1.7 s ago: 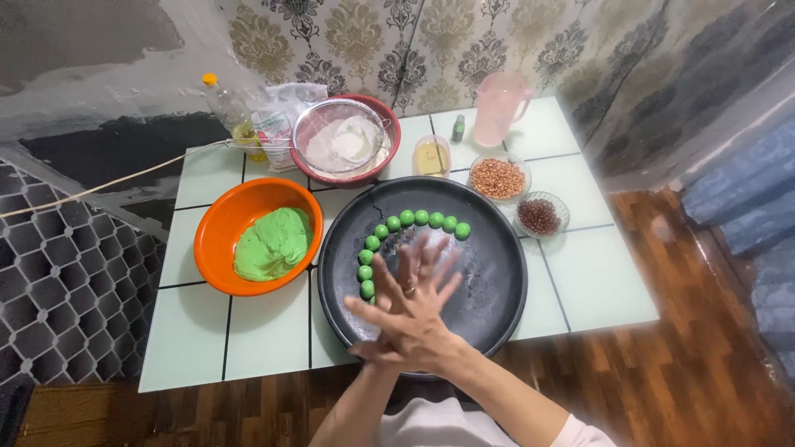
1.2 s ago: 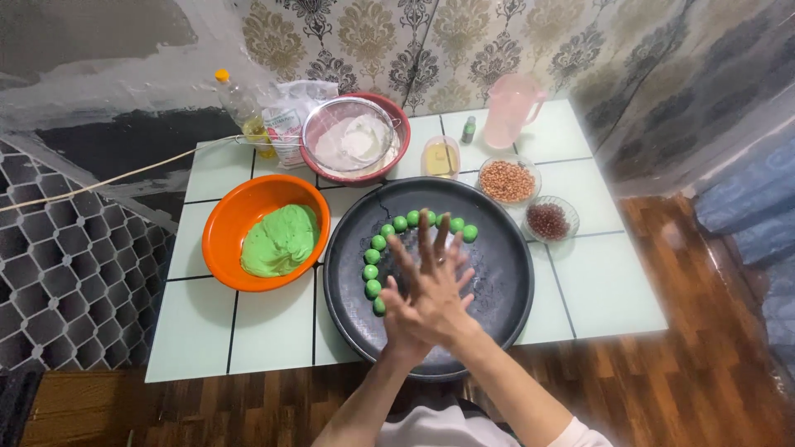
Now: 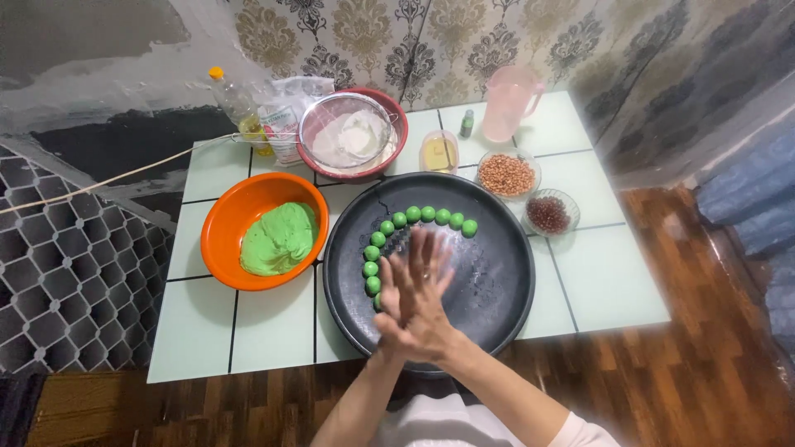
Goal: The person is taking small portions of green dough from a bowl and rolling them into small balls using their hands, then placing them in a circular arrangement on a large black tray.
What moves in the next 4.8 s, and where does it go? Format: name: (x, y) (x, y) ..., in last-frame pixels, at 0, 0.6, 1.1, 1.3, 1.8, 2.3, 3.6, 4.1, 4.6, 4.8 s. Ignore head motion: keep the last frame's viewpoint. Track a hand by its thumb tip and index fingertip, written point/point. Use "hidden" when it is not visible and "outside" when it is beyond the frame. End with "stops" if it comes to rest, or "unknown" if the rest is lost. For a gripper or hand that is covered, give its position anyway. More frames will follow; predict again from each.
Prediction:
green dough ball: hidden (416, 282) (407, 290) (406, 285) (405, 275) (394, 286) hidden hidden (408, 274) (389, 296)
left hand: (379, 263)/(420, 226) (351, 260)/(403, 228) (341, 253)/(386, 210) (363, 268)/(412, 235) (334, 256)/(391, 209) (331, 259)/(379, 209) (361, 263)/(382, 223) (345, 271)/(396, 232) (336, 274)/(382, 232) (334, 255)/(381, 212)
right hand: (382, 308)/(394, 244) (391, 278)/(410, 223) (374, 328)/(372, 265) (375, 288)/(389, 230) (379, 285)/(396, 229) (366, 332)/(376, 265) (378, 307)/(398, 239) (362, 316)/(375, 246) (376, 279)/(392, 215) (362, 348)/(363, 277)

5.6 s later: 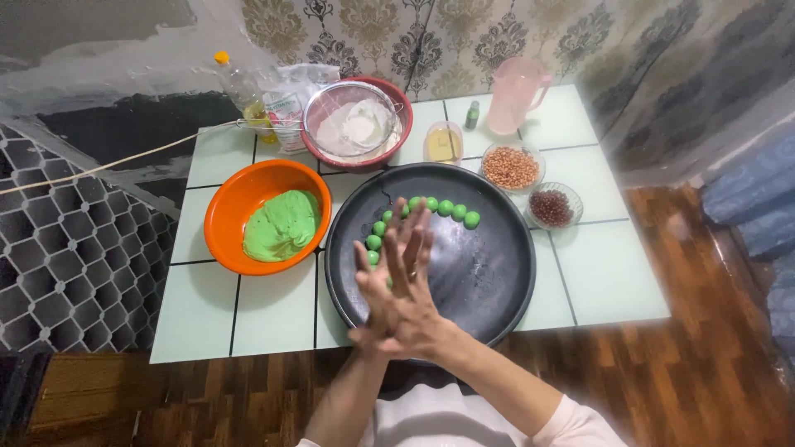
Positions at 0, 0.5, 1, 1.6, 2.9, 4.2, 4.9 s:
green dough ball: hidden hidden (404, 267) (379, 269) (412, 276) (412, 304) (410, 306)
left hand: (349, 245)/(389, 202) (342, 260)/(390, 223) (353, 260)/(389, 221) (333, 236)/(376, 207) (342, 244)/(383, 217) (393, 311)/(393, 299) (393, 316)/(395, 306)
right hand: (370, 280)/(381, 229) (369, 301)/(379, 235) (389, 247)/(394, 186) (435, 240)/(432, 214) (400, 294)/(410, 251) (410, 316)/(408, 291) (408, 317)/(408, 289)

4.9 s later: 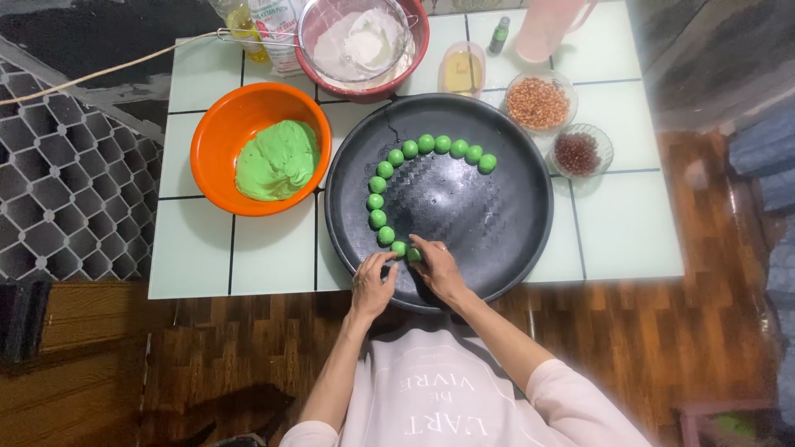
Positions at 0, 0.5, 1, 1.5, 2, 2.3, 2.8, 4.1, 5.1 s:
left hand: (395, 265)/(398, 255) (394, 265)/(397, 259) (393, 265)/(396, 261) (340, 234)/(341, 227) (290, 184)/(268, 152) (300, 186)/(286, 149) (303, 179)/(285, 152) (291, 174)/(290, 171) (266, 154)/(261, 163)
right hand: (410, 265)/(412, 236) (415, 264)/(421, 236) (414, 264)/(417, 242) (395, 233)/(392, 218) (319, 195)/(308, 179) (314, 185)/(310, 181) (308, 182)/(305, 184) (310, 190)/(307, 187) (312, 183)/(304, 182)

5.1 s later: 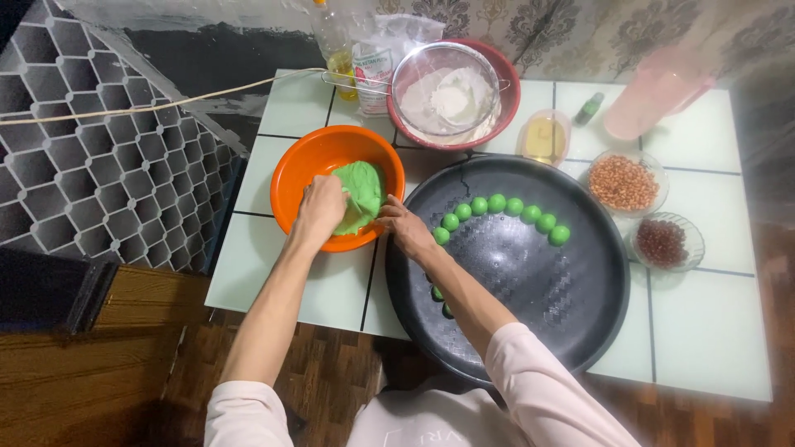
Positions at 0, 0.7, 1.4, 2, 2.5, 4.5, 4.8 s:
small piece of green dough: (343, 190) (294, 130) (432, 243) (523, 261) (508, 277) (496, 293) (492, 298)
left hand: (348, 197)/(341, 203) (272, 116)/(299, 123) (381, 227)/(448, 230) (419, 256)/(493, 249) (436, 284)/(477, 237) (490, 243)/(493, 209) (436, 240)/(465, 268)
right hand: (381, 227)/(374, 225) (381, 234)/(375, 211) (431, 247)/(434, 222) (533, 246)/(576, 219) (520, 271)/(561, 236) (520, 357)/(528, 278) (532, 320)/(545, 283)

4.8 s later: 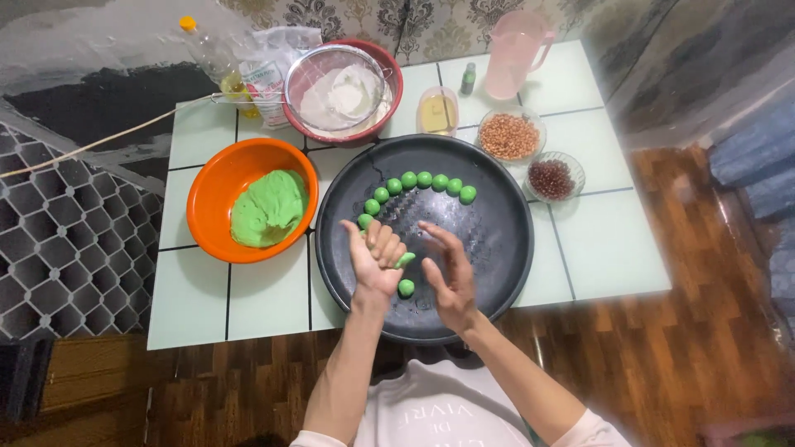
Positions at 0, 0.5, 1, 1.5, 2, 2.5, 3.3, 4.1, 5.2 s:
small piece of green dough: (404, 260) (437, 217) (376, 223) (383, 234) (414, 245) (417, 242) (453, 246) (476, 277) (381, 252)
left hand: (342, 220)/(372, 239) (398, 251)/(421, 218) (345, 225)/(365, 193) (328, 224)/(375, 225) (419, 249)/(417, 231) (395, 233)/(398, 227) (360, 232)/(363, 233) (294, 222)/(286, 218) (369, 232)/(382, 240)
right hand: (423, 262)/(425, 227) (434, 193)/(446, 163) (392, 251)/(392, 207) (423, 252)/(427, 224) (413, 260)/(409, 223) (417, 255)/(411, 223) (434, 245)/(439, 222) (472, 263)/(481, 248) (426, 248)/(430, 231)

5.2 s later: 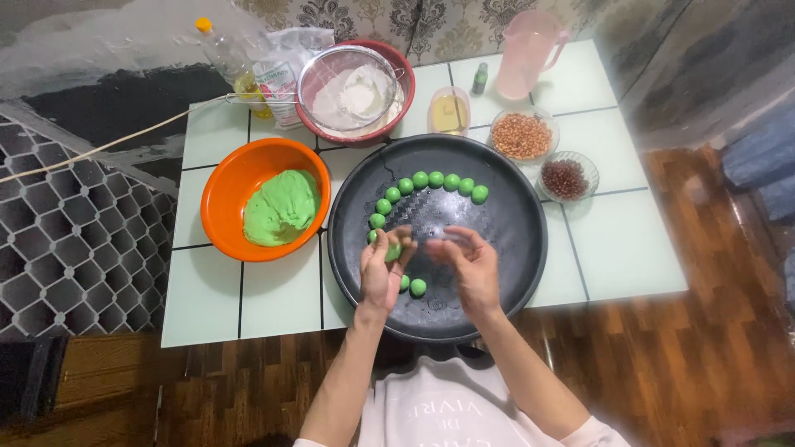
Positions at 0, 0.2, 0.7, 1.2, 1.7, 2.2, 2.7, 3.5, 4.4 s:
small piece of green dough: (393, 250) (407, 252) (450, 260) (460, 251) (412, 260) (408, 252) (421, 236) (407, 238) (393, 272)
left hand: (381, 230)/(394, 238) (425, 260)/(428, 231) (453, 270)/(448, 225) (463, 268)/(445, 210) (402, 228)/(370, 183) (403, 262)/(383, 186) (432, 242)/(426, 217) (343, 233)/(425, 212) (335, 243)/(400, 198)
right hand: (438, 246)/(442, 228) (440, 221)/(442, 189) (480, 196)/(483, 162) (505, 228)/(491, 179) (441, 317)/(428, 252) (478, 218)/(462, 163) (483, 222)/(491, 169) (419, 245)/(429, 200) (396, 287)/(396, 244)

